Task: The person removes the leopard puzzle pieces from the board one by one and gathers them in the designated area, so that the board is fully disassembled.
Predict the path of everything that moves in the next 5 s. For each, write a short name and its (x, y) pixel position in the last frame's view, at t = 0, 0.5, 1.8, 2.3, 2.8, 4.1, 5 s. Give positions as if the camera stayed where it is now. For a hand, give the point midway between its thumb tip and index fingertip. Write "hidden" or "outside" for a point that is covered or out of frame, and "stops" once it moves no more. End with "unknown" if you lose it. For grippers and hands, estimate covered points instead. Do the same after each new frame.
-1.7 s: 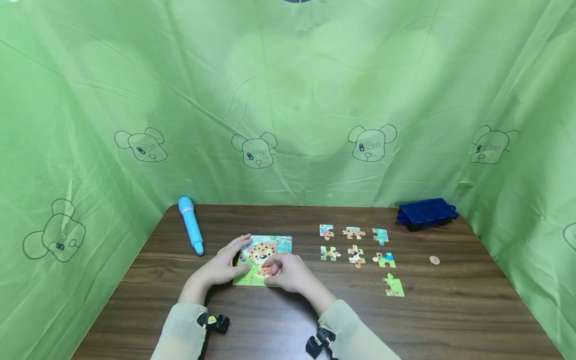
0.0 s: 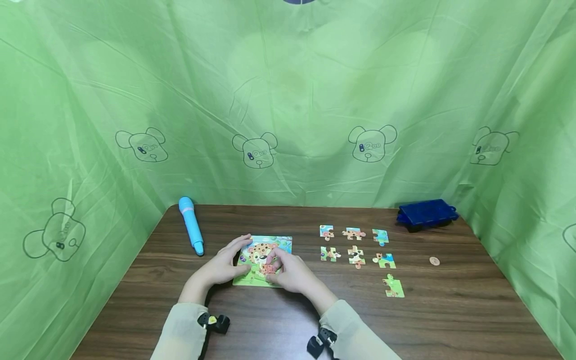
orange and green leopard body puzzle piece: (265, 271) (267, 270) (356, 249) (365, 266) (363, 275) (361, 280) (361, 282)
right hand: (265, 276) (267, 274) (360, 249) (372, 266) (368, 275) (365, 280) (365, 284)

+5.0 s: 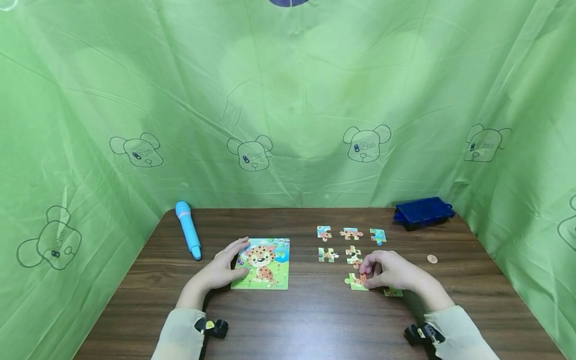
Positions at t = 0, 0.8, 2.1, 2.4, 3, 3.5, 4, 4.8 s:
right hand: (363, 284) (364, 284) (253, 267) (247, 273) stops

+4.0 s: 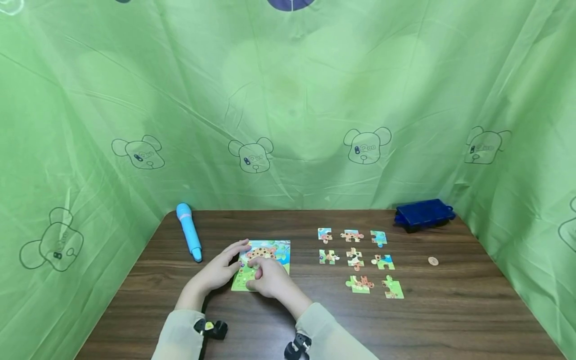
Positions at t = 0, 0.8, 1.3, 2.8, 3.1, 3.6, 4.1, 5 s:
green corner puzzle piece: (242, 280) (245, 276) (246, 274) (309, 266) (317, 270) (321, 274) (328, 279) (330, 280)
right hand: (245, 278) (246, 274) (246, 272) (309, 261) (318, 265) (323, 270) (328, 276) (329, 276)

